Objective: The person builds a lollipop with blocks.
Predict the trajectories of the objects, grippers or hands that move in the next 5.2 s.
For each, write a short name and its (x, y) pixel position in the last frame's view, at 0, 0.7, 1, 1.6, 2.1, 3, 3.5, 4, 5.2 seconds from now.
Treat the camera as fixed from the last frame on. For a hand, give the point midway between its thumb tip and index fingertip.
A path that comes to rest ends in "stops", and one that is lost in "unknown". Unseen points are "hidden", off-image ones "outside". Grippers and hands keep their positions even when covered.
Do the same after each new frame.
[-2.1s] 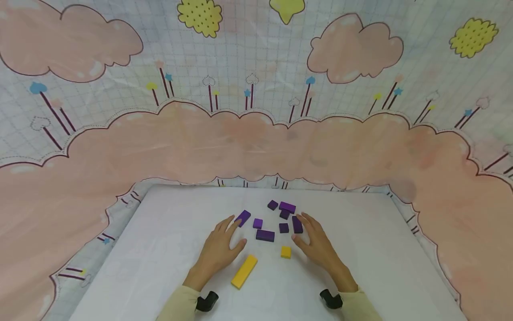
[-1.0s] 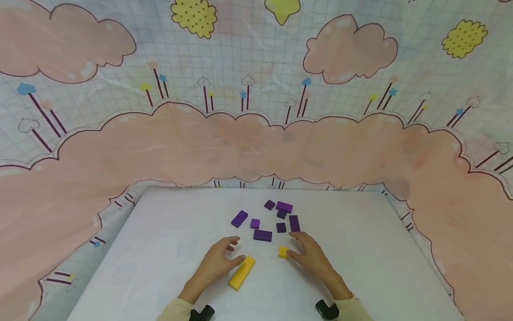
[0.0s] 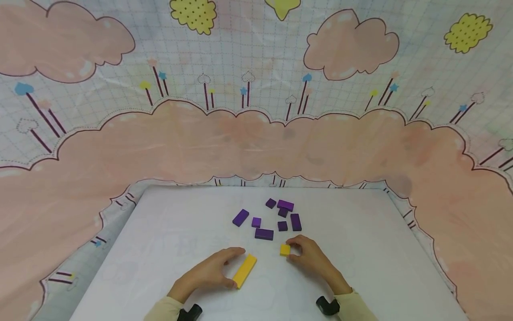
long yellow block: (244, 271) (244, 272) (244, 273) (244, 274) (251, 270) (266, 272) (268, 275) stops
small yellow cube: (285, 250) (285, 251) (285, 251) (284, 249) (281, 245) (278, 242) (277, 244) (275, 245) (274, 248)
left hand: (237, 268) (240, 271) (240, 273) (241, 274) (248, 271) (263, 273) (265, 275) stops
right hand: (281, 250) (282, 251) (281, 251) (281, 249) (278, 246) (275, 244) stops

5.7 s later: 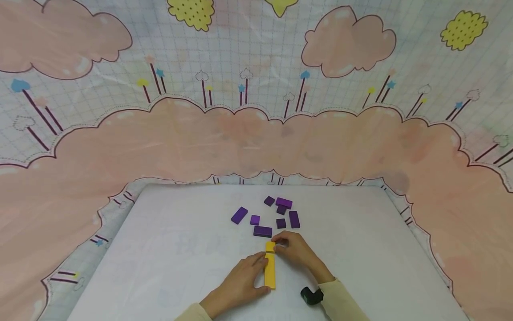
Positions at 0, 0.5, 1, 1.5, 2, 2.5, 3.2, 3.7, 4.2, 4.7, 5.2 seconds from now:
right hand: (267, 245) (266, 246) (266, 245) (266, 246) (268, 242) (269, 232) stops

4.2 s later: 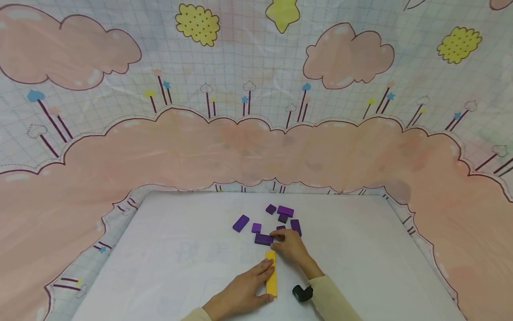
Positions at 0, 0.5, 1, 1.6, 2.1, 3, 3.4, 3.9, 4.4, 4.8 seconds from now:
right hand: (265, 241) (266, 239) (269, 240) (272, 244) (271, 247) (270, 248) (270, 246) (268, 234) (262, 229) (260, 227)

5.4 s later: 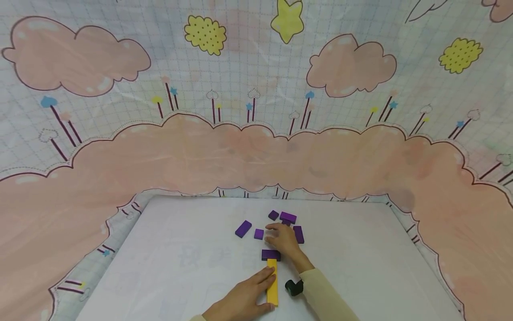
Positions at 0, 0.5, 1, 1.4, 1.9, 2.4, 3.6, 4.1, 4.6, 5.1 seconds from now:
light purple cube: (259, 234) (259, 234) (259, 234) (259, 234) (259, 234) (261, 228) (267, 240) (268, 243) stops
right hand: (260, 232) (259, 233) (257, 234) (257, 234) (257, 234) (259, 229) (266, 240) (266, 242) stops

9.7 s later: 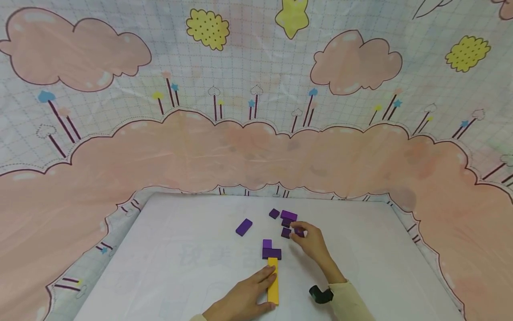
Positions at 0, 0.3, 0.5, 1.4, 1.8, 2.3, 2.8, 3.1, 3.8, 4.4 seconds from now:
dark purple cube: (285, 233) (285, 233) (285, 233) (286, 233) (286, 233) (287, 233) (285, 232) (284, 233) (279, 238) (277, 243)
right hand: (285, 230) (285, 230) (285, 231) (283, 233) (283, 233) (284, 232) (283, 232) (281, 234) (277, 238) (274, 242)

